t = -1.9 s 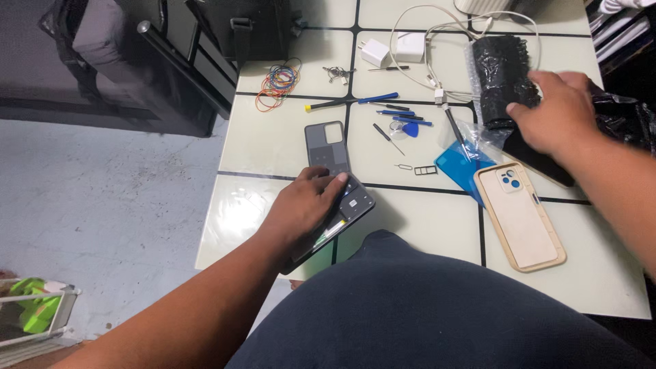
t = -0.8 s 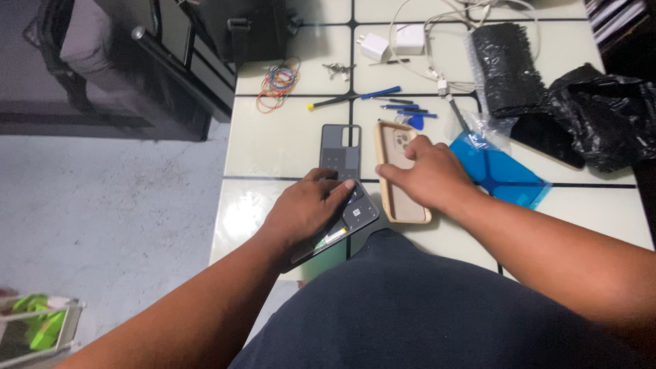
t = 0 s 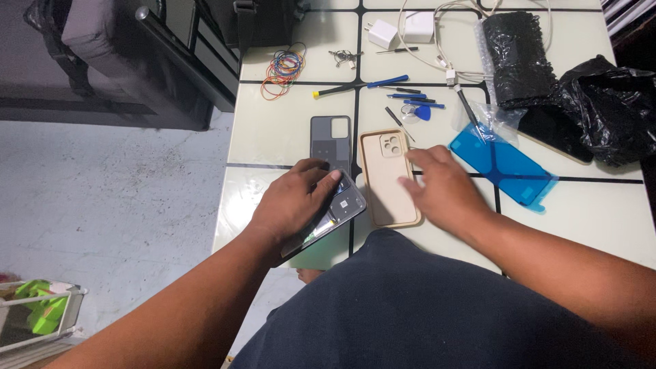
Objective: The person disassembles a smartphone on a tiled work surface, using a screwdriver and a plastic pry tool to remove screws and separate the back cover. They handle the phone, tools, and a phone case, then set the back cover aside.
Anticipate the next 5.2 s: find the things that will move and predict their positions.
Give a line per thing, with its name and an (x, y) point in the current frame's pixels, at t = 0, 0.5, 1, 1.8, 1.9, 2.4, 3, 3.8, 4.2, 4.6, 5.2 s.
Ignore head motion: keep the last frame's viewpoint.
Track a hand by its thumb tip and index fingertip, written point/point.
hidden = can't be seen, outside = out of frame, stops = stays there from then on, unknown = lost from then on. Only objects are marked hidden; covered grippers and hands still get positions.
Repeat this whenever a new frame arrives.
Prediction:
smartphone with exposed battery: (322, 219) (328, 223) (329, 226) (327, 231) (328, 236) (342, 229) (353, 233) (251, 195) (279, 192) (254, 194) (290, 177)
beige phone case: (390, 177) (390, 177) (390, 177) (390, 177) (390, 177) (390, 177) (375, 176) (271, 142) (302, 139) (275, 139) (279, 134)
blue plastic film: (502, 167) (500, 171) (503, 190) (402, 181) (404, 181) (392, 179) (376, 174) (272, 140) (303, 137) (276, 136) (281, 128)
small clear plastic bag: (488, 119) (488, 119) (488, 119) (488, 119) (488, 119) (488, 119) (488, 119) (469, 119) (486, 124) (483, 76) (294, 127)
left hand: (335, 173)/(328, 179) (349, 176)/(338, 179) (352, 181)/(340, 187) (347, 184)/(339, 186) (346, 190)/(342, 196) (355, 192)/(349, 200) (357, 198)/(346, 211) (256, 160)/(246, 166) (282, 158)/(275, 162) (259, 154)/(245, 160) (306, 135)/(313, 140)
right hand: (404, 182)/(412, 156) (492, 193)/(535, 161) (491, 210)/(531, 171) (407, 186)/(437, 170) (411, 191)/(433, 188) (404, 182)/(426, 194) (393, 199)/(399, 200) (471, 157)/(486, 122) (490, 129)/(488, 115) (491, 88)/(495, 76) (353, 190)/(333, 162)

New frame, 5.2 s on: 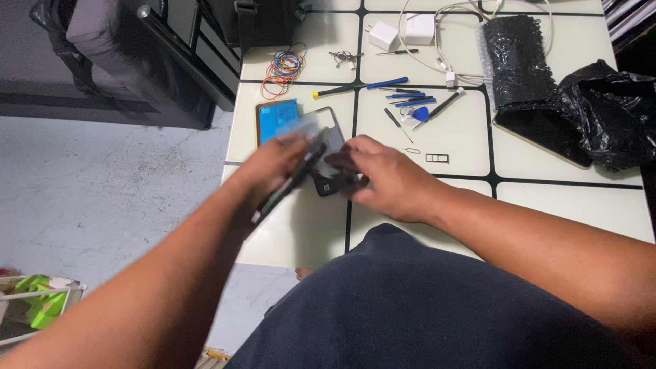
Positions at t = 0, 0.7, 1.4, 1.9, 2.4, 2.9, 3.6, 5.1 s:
smartphone with exposed battery: (291, 180) (284, 202) (268, 211) (251, 208) (302, 156) (380, 105) (387, 128) (311, 128)
beige phone case: (278, 138) (278, 138) (269, 139) (256, 138) stops
blue plastic film: (280, 131) (280, 131) (269, 139) (257, 140) stops
gray phone back cover: (328, 150) (334, 147) (357, 154) (341, 131) (332, 101) (332, 101) (332, 101) hidden
small clear plastic bag: (295, 131) (290, 120) (269, 127) (258, 124) stops
black screwdriver with silver cap: (443, 106) (443, 106) (443, 106) (443, 106) (443, 106) (443, 106) (443, 106) (428, 102)
left hand: (307, 139)/(314, 144) (307, 162)/(302, 134) (292, 175)/(289, 153) (256, 156)/(231, 127) (277, 109)/(302, 135) (358, 102)/(369, 92) (371, 115)/(379, 113) (308, 133)/(302, 117)
right hand: (354, 195)/(334, 167) (365, 225)/(355, 181) (384, 231)/(375, 188) (369, 211)/(358, 166) (351, 173)/(344, 159) (410, 130)/(398, 129) (413, 153)/(403, 151) (437, 127)/(427, 104)

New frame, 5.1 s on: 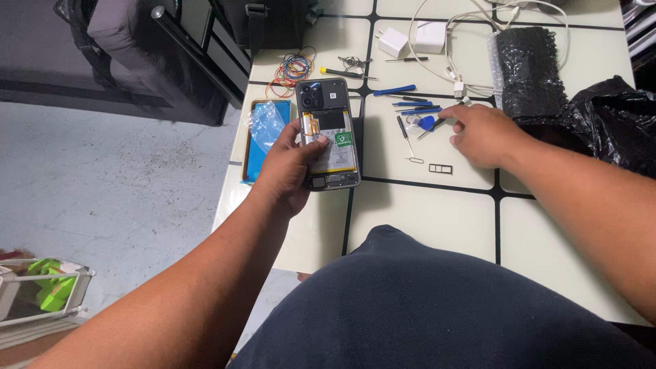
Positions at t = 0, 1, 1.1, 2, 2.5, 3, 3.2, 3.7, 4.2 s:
smartphone with exposed battery: (328, 134) (356, 123) (355, 122) (369, 102) (380, 93) (389, 93) (393, 99) (393, 104) (396, 82)
black screwdriver with silver cap: (447, 116) (441, 85) (442, 79) (467, 95) (461, 96) (452, 87) (452, 88) (456, 89) (443, 73)
left hand: (325, 139)/(320, 122) (353, 129)/(346, 111) (353, 126)/(346, 108) (369, 112)/(359, 91) (381, 104)/(366, 75) (390, 111)/(374, 77) (393, 117)/(378, 80) (390, 121)/(375, 88) (390, 94)/(376, 67)
right hand: (453, 140)/(444, 117) (445, 92)/(456, 59) (447, 86)/(456, 51) (473, 79)/(480, 103) (423, 113)/(432, 117) (410, 113)/(435, 107) (408, 115)/(441, 110) (423, 107)/(438, 106) (420, 86)/(438, 87)

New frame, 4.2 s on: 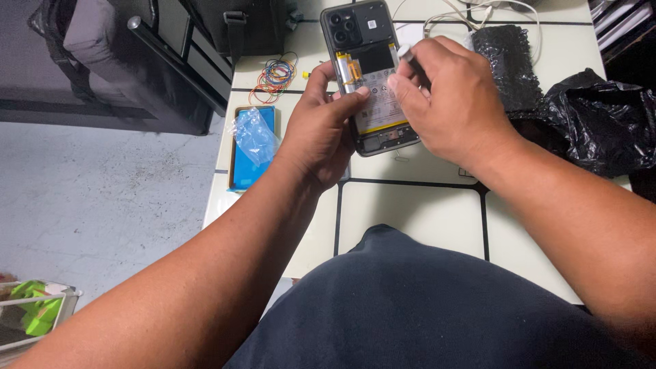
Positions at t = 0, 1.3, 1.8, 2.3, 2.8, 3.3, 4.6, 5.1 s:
smartphone with exposed battery: (371, 79) (383, 78) (368, 97) (324, 155) (324, 164) (346, 165) (332, 158) (334, 143)
black screwdriver with silver cap: (415, 68) (443, 87) (435, 114) (439, 133) (445, 140) stops
black screwdriver with yellow cap: (306, 75) (306, 75) (306, 75) (306, 75) (306, 75) (306, 75) (287, 110) (336, 74)
left hand: (365, 92)/(351, 66) (365, 98)/(362, 67) (355, 114)/(350, 86) (316, 161)/(312, 141) (318, 171)/(313, 151) (338, 175)/(334, 151) (322, 173)/(315, 145) (328, 147)/(317, 130)
right hand: (394, 82)/(412, 82) (435, 67)/(428, 91) (431, 127)/(425, 123) (450, 142)/(437, 127) (425, 115)/(412, 100) (409, 128)/(396, 114) (348, 119)/(336, 109) (365, 92)/(374, 47)

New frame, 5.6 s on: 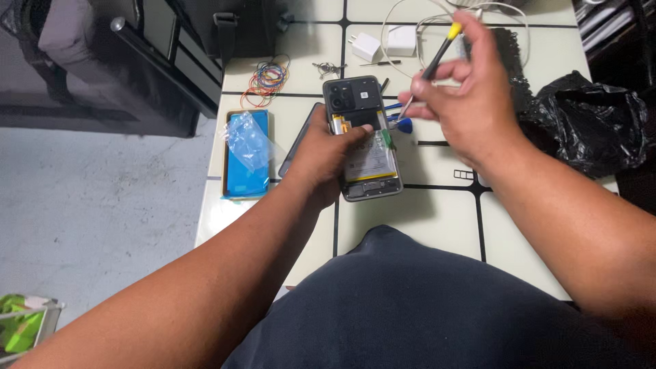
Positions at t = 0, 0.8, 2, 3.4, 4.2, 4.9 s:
smartphone with exposed battery: (363, 138) (378, 139) (375, 141) (380, 135) (382, 141) (375, 142)
black screwdriver with yellow cap: (437, 59) (439, 37) (424, 49) (428, 29) (427, 32) (431, 42)
left hand: (370, 129)/(349, 115) (385, 129)/(368, 106) (380, 130)/(362, 113) (385, 124)/(371, 101) (389, 130)/(375, 107) (383, 132)/(370, 112)
right hand: (418, 86)/(456, 18) (414, 68)/outside (397, 77)/(430, 17) (404, 47)/outside (394, 58)/(421, 5) (404, 72)/outside

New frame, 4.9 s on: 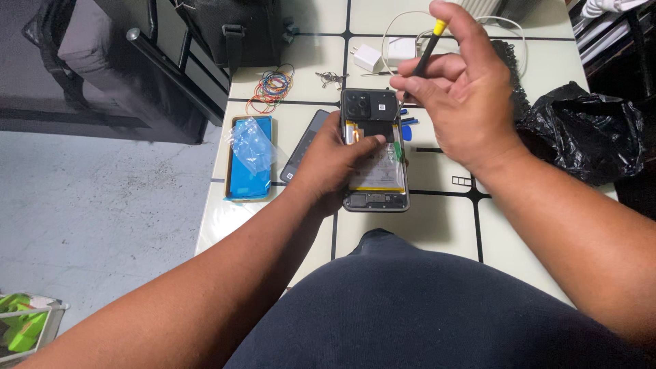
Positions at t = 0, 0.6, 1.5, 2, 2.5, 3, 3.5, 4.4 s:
smartphone with exposed battery: (374, 150) (377, 146) (381, 144) (380, 144) (382, 146) (389, 151) (379, 149) (380, 151)
black screwdriver with yellow cap: (424, 57) (430, 52) (414, 50) (425, 48) (403, 64) (405, 58) (400, 57) (400, 56)
left hand: (382, 140)/(369, 120) (383, 137)/(370, 115) (389, 134)/(376, 113) (389, 133)/(376, 111) (392, 137)/(377, 116) (395, 141)/(383, 122) (385, 137)/(375, 119) (387, 140)/(376, 123)
right hand: (403, 81)/(437, 8) (404, 85)/(446, 14) (397, 72)/(430, 8) (405, 71)/(445, 9) (384, 89)/(410, 29) (381, 78)/(401, 24) (386, 74)/(401, 21) (383, 80)/(397, 14)

